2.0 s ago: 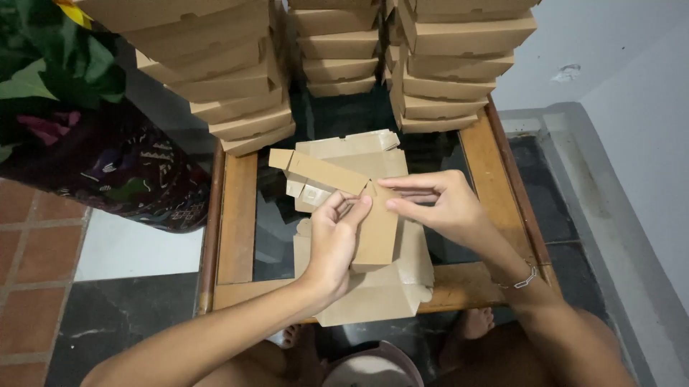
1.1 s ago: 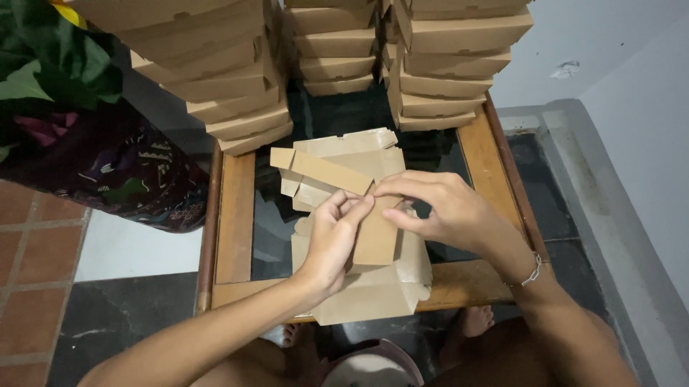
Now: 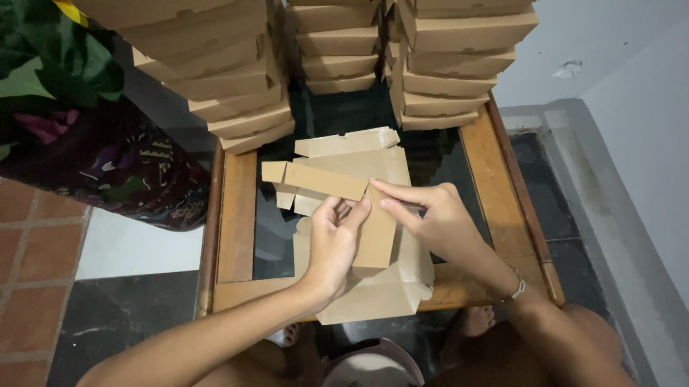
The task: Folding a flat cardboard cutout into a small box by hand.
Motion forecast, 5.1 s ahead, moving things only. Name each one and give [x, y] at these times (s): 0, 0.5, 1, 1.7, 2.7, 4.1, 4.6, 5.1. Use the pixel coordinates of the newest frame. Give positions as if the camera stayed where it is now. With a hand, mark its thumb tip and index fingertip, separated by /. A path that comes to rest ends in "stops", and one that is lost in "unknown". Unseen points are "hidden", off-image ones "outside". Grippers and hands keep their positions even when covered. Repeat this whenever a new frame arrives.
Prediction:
partly folded brown cardboard box: [347, 204] [346, 205] [351, 205] [352, 200] [352, 196] [351, 186] [378, 200] [383, 207]
left hand: [364, 203]/[366, 206] [368, 201]/[368, 209] [365, 205]/[379, 225] [379, 201]/[392, 215] [375, 193]/[386, 212] [362, 231]/[351, 225] [370, 231]/[372, 221] [406, 219]/[393, 199]
right hand: [385, 207]/[376, 184] [393, 206]/[385, 184] [390, 201]/[379, 185] [394, 196]/[381, 180] [390, 191]/[385, 178] [427, 119]/[398, 118] [404, 156]/[400, 137] [401, 188]/[396, 147]

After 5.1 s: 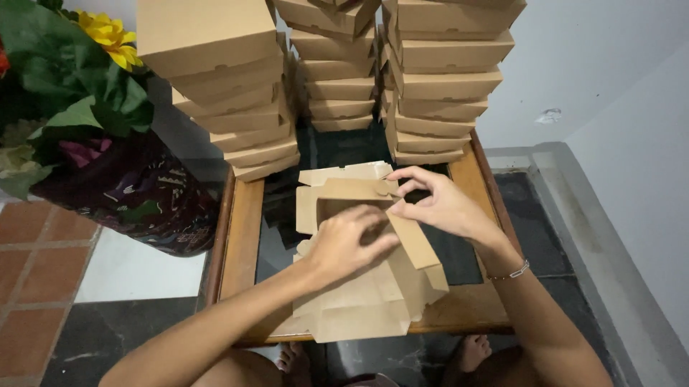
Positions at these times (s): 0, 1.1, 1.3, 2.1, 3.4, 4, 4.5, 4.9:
partly folded brown cardboard box: [377, 228] [340, 206] [347, 208] [355, 206] [362, 204] [360, 205] [362, 208] [370, 217]
left hand: [397, 238]/[386, 222] [360, 200]/[370, 199] [328, 190]/[363, 209] [368, 199]/[370, 198] [375, 208]/[374, 218] [374, 206]/[374, 216] [372, 204]/[376, 201] [380, 203]/[388, 211]
right hand: [393, 211]/[389, 176] [376, 221]/[376, 194] [371, 219]/[369, 201] [381, 212]/[380, 192] [390, 211]/[404, 206] [391, 209]/[404, 201] [395, 200]/[398, 187] [406, 211]/[391, 171]

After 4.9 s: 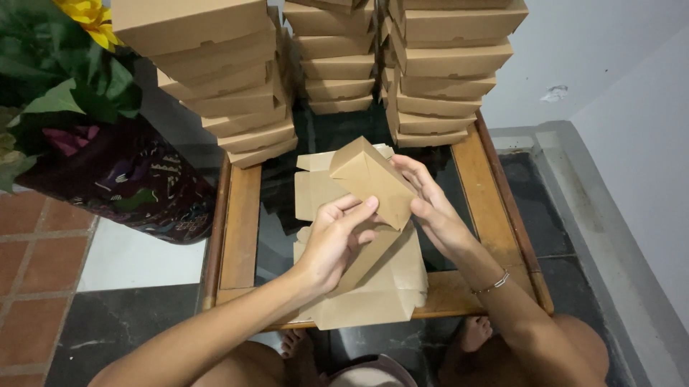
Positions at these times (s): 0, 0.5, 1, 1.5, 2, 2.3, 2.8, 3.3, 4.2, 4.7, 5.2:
partly folded brown cardboard box: [371, 206] [373, 208] [373, 211] [373, 213] [368, 215] [369, 217] [370, 216] [367, 216] [362, 223] [346, 208] [347, 198]
left hand: [382, 193]/[390, 200] [382, 196]/[388, 207] [383, 200]/[389, 213] [381, 204]/[386, 215] [376, 210]/[380, 216] [378, 209]/[380, 220] [383, 209]/[385, 220] [383, 197]/[387, 214] [390, 198]/[385, 203] [337, 172]/[350, 174] [304, 162]/[340, 172]
right hand: [409, 201]/[392, 157] [405, 207]/[392, 158] [400, 206]/[396, 160] [396, 206]/[398, 165] [398, 208]/[399, 163] [398, 210]/[400, 163] [396, 213]/[398, 166] [402, 198]/[404, 163] [383, 212]/[393, 170] [405, 269]/[415, 269] unknown

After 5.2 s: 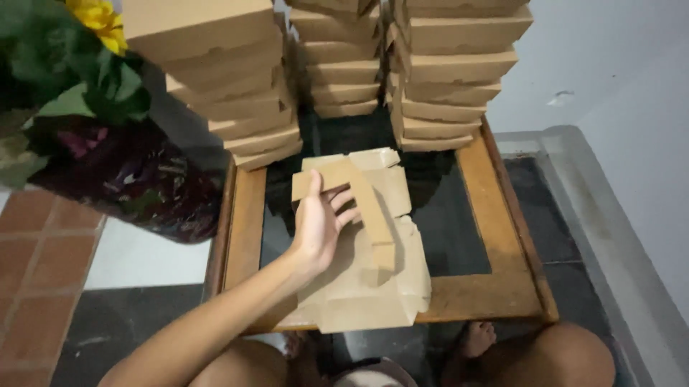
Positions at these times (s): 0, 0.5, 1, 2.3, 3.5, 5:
partly folded brown cardboard box: [353, 202] [345, 197] [371, 188] [346, 194] [339, 183] [339, 182]
left hand: [311, 166]/[347, 176] [320, 156]/[333, 163] [387, 231]/[378, 189] [391, 214]/[391, 189] [372, 198]/[372, 195] [367, 195]/[367, 190]

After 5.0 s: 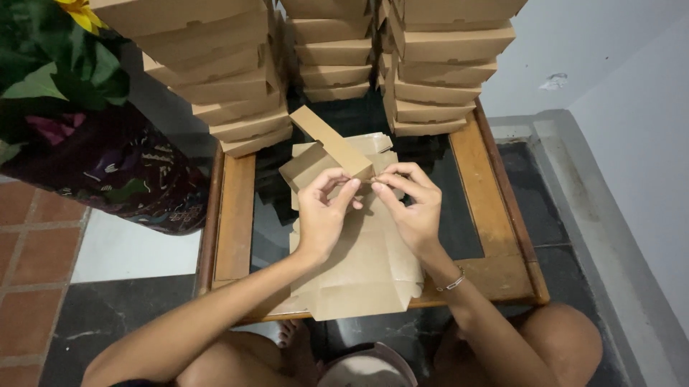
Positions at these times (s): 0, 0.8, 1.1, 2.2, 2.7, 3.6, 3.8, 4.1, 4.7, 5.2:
partly folded brown cardboard box: [328, 167] [320, 194] [320, 195] [318, 198] [318, 201] stops
left hand: [357, 180]/[357, 175] [364, 187]/[364, 182] [365, 187]/[364, 182] [364, 191]/[360, 183] [369, 195]/[363, 189] [361, 195]/[359, 180] [360, 197]/[359, 181] [359, 195]/[359, 178] [358, 202]/[360, 186] [358, 202]/[357, 186]
right hand: [376, 182]/[374, 177] [383, 182]/[380, 176] [384, 181]/[382, 175] [377, 185]/[376, 179] [376, 186]/[376, 180] [372, 190]/[374, 183] [370, 192]/[371, 185] [372, 190]/[371, 184] [366, 198]/[368, 194] [366, 194]/[367, 194]

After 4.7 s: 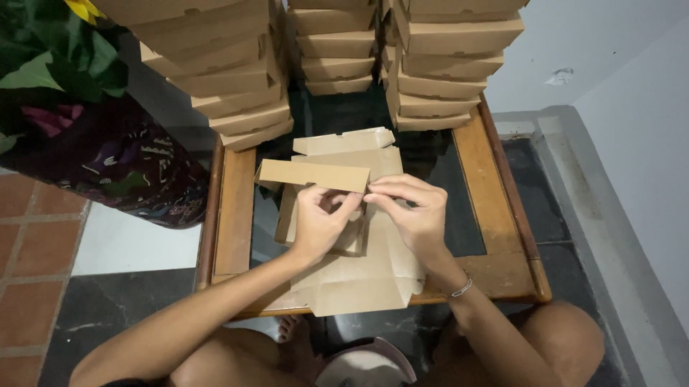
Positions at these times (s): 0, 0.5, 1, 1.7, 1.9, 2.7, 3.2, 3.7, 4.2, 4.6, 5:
partly folded brown cardboard box: [318, 199] [317, 199] [316, 194] [403, 225] [388, 216] [377, 204] [377, 204] [378, 204] [363, 184] [359, 176] [360, 175]
left hand: [359, 197]/[361, 181] [359, 196]/[358, 180] [359, 182]/[360, 169] [356, 201]/[355, 169] [336, 191]/[335, 177] [315, 193]/[322, 193] [314, 191]/[321, 194] [315, 192]/[320, 194] [308, 190]/[301, 188] [314, 182]/[304, 192] [301, 191]/[305, 184]
right hand: [367, 193]/[369, 189] [367, 189]/[369, 189] [361, 191]/[373, 178] [363, 178]/[365, 177] [348, 181]/[351, 178] [326, 199]/[325, 190] [328, 200]/[326, 193] [334, 222]/[328, 222] [376, 253]/[371, 221] [377, 231]/[366, 203] [383, 226]/[376, 196]

